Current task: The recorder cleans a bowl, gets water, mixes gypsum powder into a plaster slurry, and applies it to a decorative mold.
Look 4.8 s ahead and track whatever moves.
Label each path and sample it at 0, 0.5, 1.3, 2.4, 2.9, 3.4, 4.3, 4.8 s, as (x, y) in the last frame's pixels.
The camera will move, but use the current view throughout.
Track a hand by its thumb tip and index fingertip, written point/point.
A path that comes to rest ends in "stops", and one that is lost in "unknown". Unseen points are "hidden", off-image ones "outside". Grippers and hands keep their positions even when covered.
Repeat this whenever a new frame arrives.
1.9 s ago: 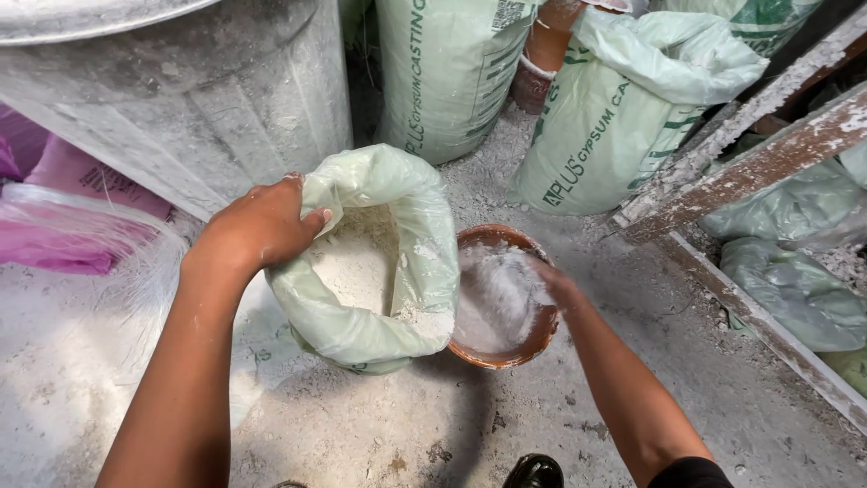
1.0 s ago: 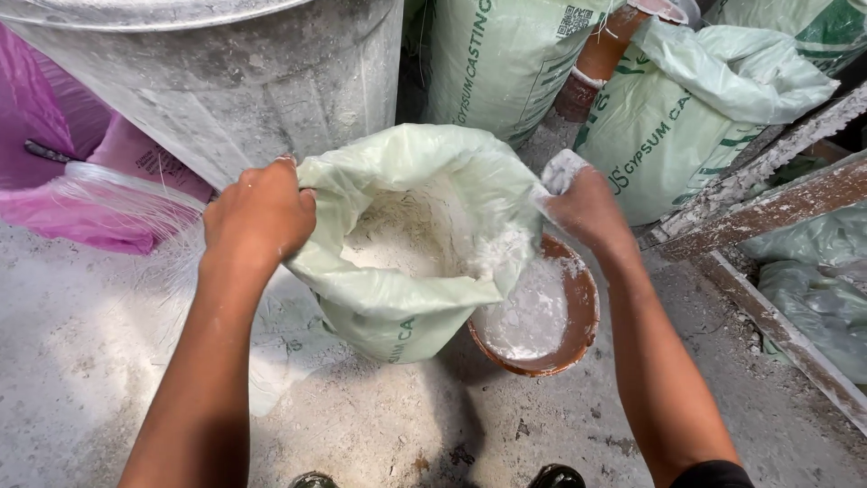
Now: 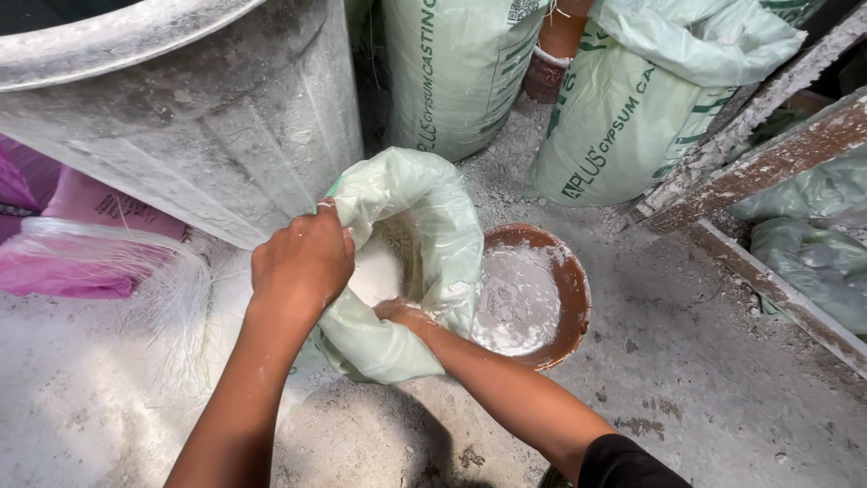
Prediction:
small open green sack of gypsum powder: (400, 264) (394, 265) (385, 259) (409, 270) (413, 267) (400, 263) (358, 252) (364, 256)
left hand: (346, 231)/(325, 217) (333, 219)/(310, 211) (328, 215)/(302, 204) (391, 295)/(386, 278) (394, 287)/(390, 265) (384, 263)/(377, 234) (283, 216)/(260, 204) (287, 219)/(263, 208)
right hand: (368, 319)/(371, 308) (387, 296)/(381, 306) (523, 257)/(520, 252) (360, 285)/(355, 259) (360, 309)/(360, 285) (358, 282)/(346, 304) (521, 252)/(513, 251) (508, 258)/(508, 247)

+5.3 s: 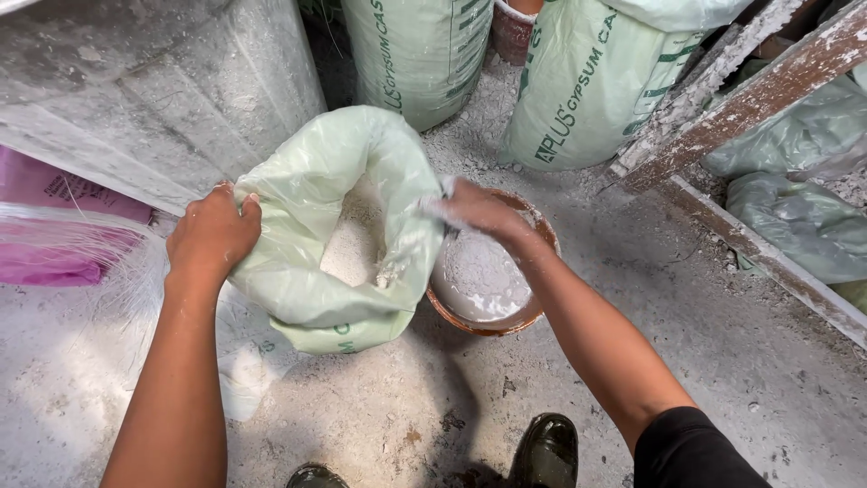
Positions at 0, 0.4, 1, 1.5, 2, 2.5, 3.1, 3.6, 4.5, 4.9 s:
small open green sack of gypsum powder: (339, 230) (367, 230) (373, 234) (365, 239) (350, 236) (346, 237) (327, 226) stops
left hand: (252, 201)/(228, 191) (282, 176)/(270, 159) (316, 196)/(308, 177) (295, 186)/(280, 164) (245, 180)/(224, 161) (368, 188)/(358, 195) (472, 312)/(452, 260) (466, 353)/(455, 313) (430, 316)/(424, 321) (429, 331)/(412, 335)
right hand: (418, 205)/(416, 195) (376, 214)/(375, 194) (344, 277)/(338, 279) (376, 212)/(361, 231) (500, 228)/(497, 222) (501, 220)/(502, 213) (487, 221)/(487, 212) (478, 217)/(487, 210) (469, 235)/(480, 220) (455, 200)/(454, 193)

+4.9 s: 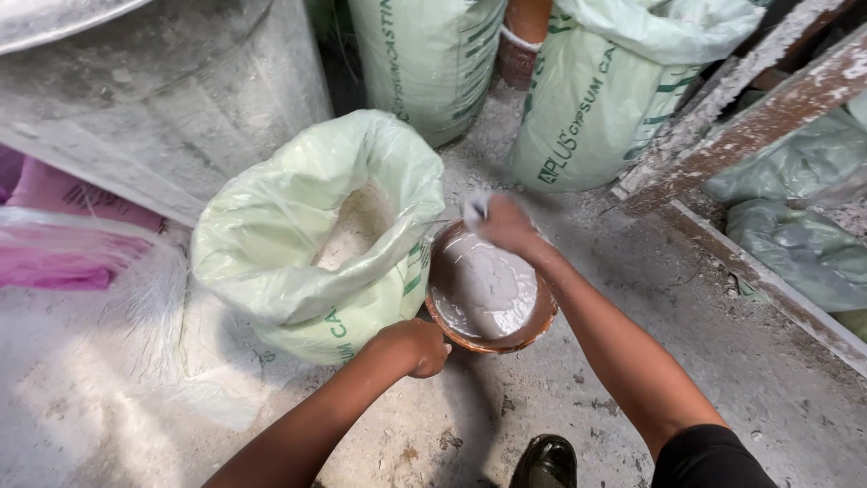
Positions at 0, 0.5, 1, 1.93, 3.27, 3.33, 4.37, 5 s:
left hand: (442, 353)/(424, 356) (369, 400)/(363, 405) (390, 383)/(366, 397) (466, 334)/(461, 326) unknown
right hand: (470, 221)/(469, 215) (336, 279)/(344, 263) (348, 272)/(335, 284) (515, 255)/(516, 251) unknown

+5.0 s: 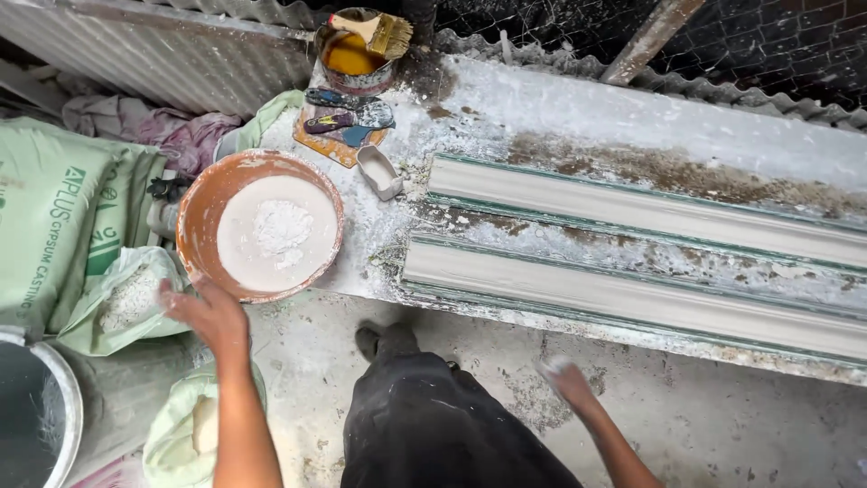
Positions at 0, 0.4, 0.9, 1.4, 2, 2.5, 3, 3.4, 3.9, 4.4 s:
long green cornice mold: (637, 301) (637, 301) (637, 301) (637, 301) (666, 325) (659, 321) (745, 312) (754, 352) (740, 378) (737, 351)
long white plaster cornice cast: (637, 298) (637, 298) (637, 298) (637, 298) (671, 322) (668, 316) (754, 305) (761, 345) (748, 374) hidden
small grey plastic scoop: (379, 172) (379, 172) (346, 186) (336, 189) stops
left hand: (200, 276)/(176, 278) (406, 226)/(389, 204) (368, 201)/(362, 207) (375, 275)/(357, 279) (406, 261)/(374, 253) (531, 293)/(533, 251) (596, 284)/(619, 267) (595, 314)/(623, 304) unknown
right hand: (541, 365)/(552, 376) (652, 407)/(665, 400) (619, 357)/(621, 356) (607, 342)/(603, 355) (652, 323)/(640, 331) (665, 304)/(656, 332) (781, 342)/(755, 333) outside outside outside

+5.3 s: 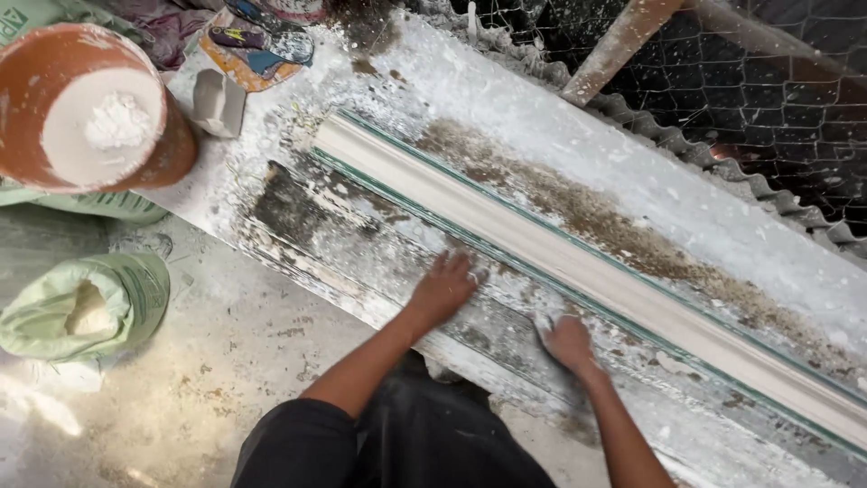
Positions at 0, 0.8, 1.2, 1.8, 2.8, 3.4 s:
long green cornice mold: (542, 359) (540, 356) (556, 371) (548, 369) (527, 337) (522, 331)
left hand: (463, 290)/(482, 274) (492, 353)/(508, 347) (487, 355)/(473, 341) (500, 346)/(490, 337) (351, 261)/(358, 286) (357, 262)/(363, 280)
right hand: (542, 329)/(552, 332) (545, 335)/(561, 345) (555, 342)/(565, 348) (547, 344)/(557, 348) (556, 314)/(568, 313) (547, 309)/(558, 309)

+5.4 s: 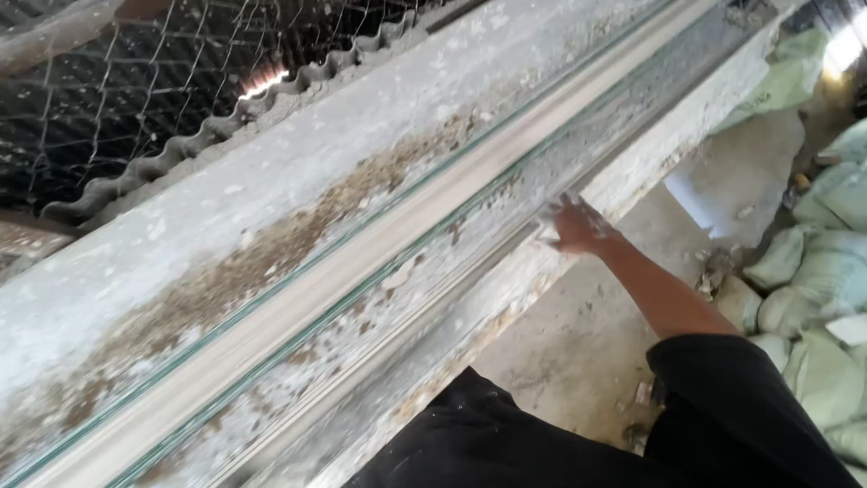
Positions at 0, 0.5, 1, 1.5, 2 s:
long green cornice mold: (501, 264) (571, 237) (462, 128) (360, 236) (345, 242)
long white plaster cornice cast: (481, 264) (549, 212) stops
right hand: (537, 245)/(532, 210) (608, 214)/(598, 205) (516, 109)/(509, 90) (502, 150)/(502, 140) (542, 128)/(557, 143)

